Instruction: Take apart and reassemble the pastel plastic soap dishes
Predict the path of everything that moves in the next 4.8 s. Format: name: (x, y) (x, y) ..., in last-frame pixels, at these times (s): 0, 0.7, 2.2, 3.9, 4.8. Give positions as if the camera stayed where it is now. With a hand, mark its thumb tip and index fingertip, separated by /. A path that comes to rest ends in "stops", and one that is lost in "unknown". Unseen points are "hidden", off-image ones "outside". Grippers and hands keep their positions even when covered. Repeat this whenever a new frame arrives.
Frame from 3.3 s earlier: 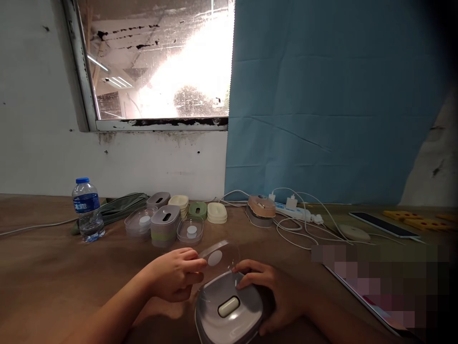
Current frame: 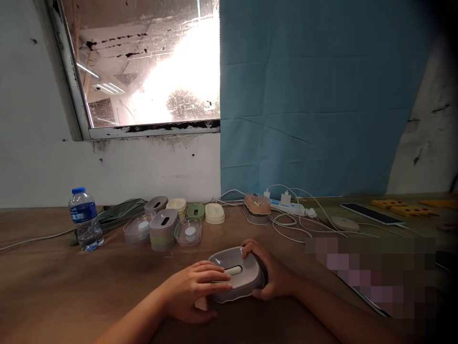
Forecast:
mauve-gray slotted soap dish shell: (233, 273) (235, 277) (202, 206) stops
cream soap dish tray: (233, 272) (244, 304) (242, 253) stops
left hand: (217, 319)/(235, 289) (221, 321)/(223, 298) (200, 214)/(201, 212) (203, 214)/(204, 214) (203, 212)/(206, 207)
right hand: (255, 297)/(247, 262) (263, 311)/(248, 252) (245, 281)/(246, 266) (245, 282)/(247, 267) (251, 285)/(247, 267)

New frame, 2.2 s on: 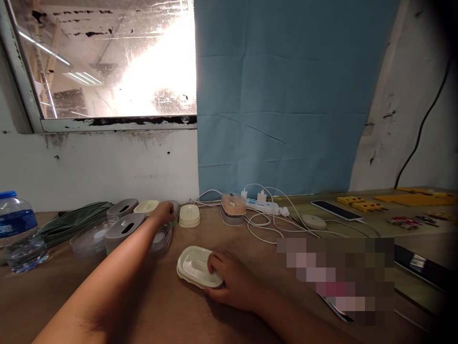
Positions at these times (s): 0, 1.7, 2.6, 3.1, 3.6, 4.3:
mauve-gray slotted soap dish shell: (174, 208) (174, 209) (174, 209) (165, 210) stops
cream soap dish tray: (199, 267) (197, 267) (198, 269) (196, 264) (182, 210) (180, 213)
left hand: (172, 217)/(173, 214) (175, 217)/(176, 217) (175, 215)/(179, 209) (172, 291)/(183, 288) (168, 278)/(176, 278) (167, 273)/(173, 274)
right hand: (209, 294)/(211, 276) (209, 295)/(212, 277) (214, 297)/(212, 276) (224, 279)/(214, 275) (191, 223)/(189, 219) (187, 216)/(189, 212)

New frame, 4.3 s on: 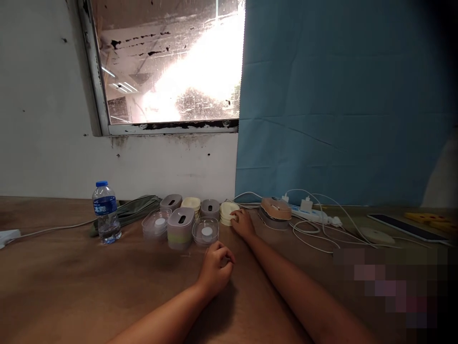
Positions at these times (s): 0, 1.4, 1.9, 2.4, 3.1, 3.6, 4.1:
clear soap dish lid with round sticker: (276, 205) (275, 204) (259, 232) (258, 235) (270, 243) (269, 280) (213, 221)
peach slotted soap dish shell: (276, 210) (274, 208) (259, 240) (255, 261) (259, 260) stops
cream soap dish tray: hidden hidden (259, 241) (256, 260) stops
left hand: (227, 263)/(235, 265) (224, 260)/(231, 261) (225, 265)/(234, 247) (235, 272)/(234, 240) (245, 280)/(272, 284) (240, 290)/(253, 297) (205, 240)/(214, 235)
right hand: (230, 215)/(231, 211) (272, 212)/(284, 206) (267, 251)/(274, 238) (273, 258)/(275, 243) (289, 239)/(289, 246) (284, 243)/(278, 256) (277, 252)/(278, 261)

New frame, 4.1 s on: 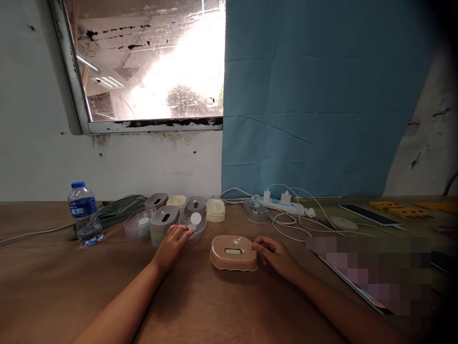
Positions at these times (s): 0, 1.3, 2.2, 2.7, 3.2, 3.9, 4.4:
clear soap dish lid with round sticker: (194, 218) (190, 226) stops
cream soap dish tray: (233, 252) (233, 252) (233, 255) (231, 259) (230, 276) stops
left hand: (186, 237)/(195, 232) (185, 239)/(197, 229) (197, 249)/(205, 233) (218, 282)/(231, 270) (216, 264)/(222, 256) (212, 265)/(222, 260) (208, 267)/(225, 260)
right hand: (252, 243)/(254, 252) (250, 258)/(243, 244) (247, 275)/(240, 239) (248, 289)/(239, 246) (248, 285)/(239, 241) (253, 274)/(234, 252) (260, 271)/(242, 254)

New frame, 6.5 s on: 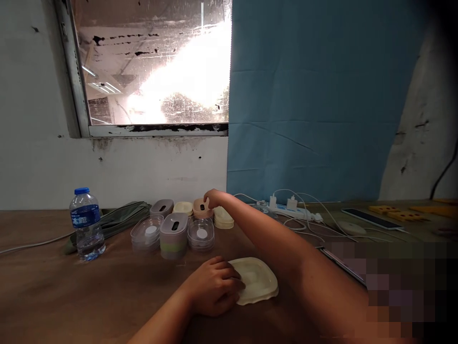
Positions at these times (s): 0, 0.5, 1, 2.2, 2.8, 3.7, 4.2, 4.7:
cream soap dish tray: (251, 280) (251, 272) (236, 214) (224, 210) stops
left hand: (238, 299)/(246, 291) (230, 277)/(241, 277) (218, 262)/(227, 259) (220, 266)/(225, 267) stops
right hand: (202, 201)/(203, 198) (287, 285)/(263, 281) (250, 230)/(242, 226) (206, 215)/(204, 210) (207, 214)/(205, 210) (207, 213)/(205, 209) (224, 205)/(223, 200) (255, 226)/(253, 212)

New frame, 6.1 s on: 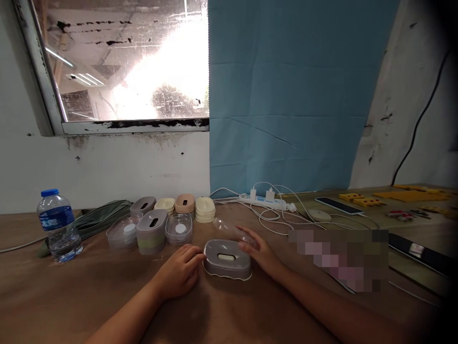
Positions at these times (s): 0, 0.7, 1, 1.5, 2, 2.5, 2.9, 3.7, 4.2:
clear soap dish lid with round sticker: (233, 232) (255, 227) (253, 226) (251, 226) (250, 226) (247, 223) (253, 240) (251, 276) (187, 218)
left hand: (195, 269)/(209, 260) (198, 271)/(216, 262) (193, 261)/(208, 252) (173, 245)/(185, 241) (175, 243)/(185, 239) (180, 249)/(188, 241) (192, 246)/(200, 233) (207, 282)/(225, 284) (177, 241)/(189, 234)
right hand: (240, 243)/(236, 228) (267, 220)/(263, 231) (262, 223)/(261, 231) (258, 230)/(260, 235) (257, 231)/(260, 237) (257, 230)/(257, 234) (257, 231)/(255, 240) (248, 245)/(253, 262) (247, 237)/(247, 248)

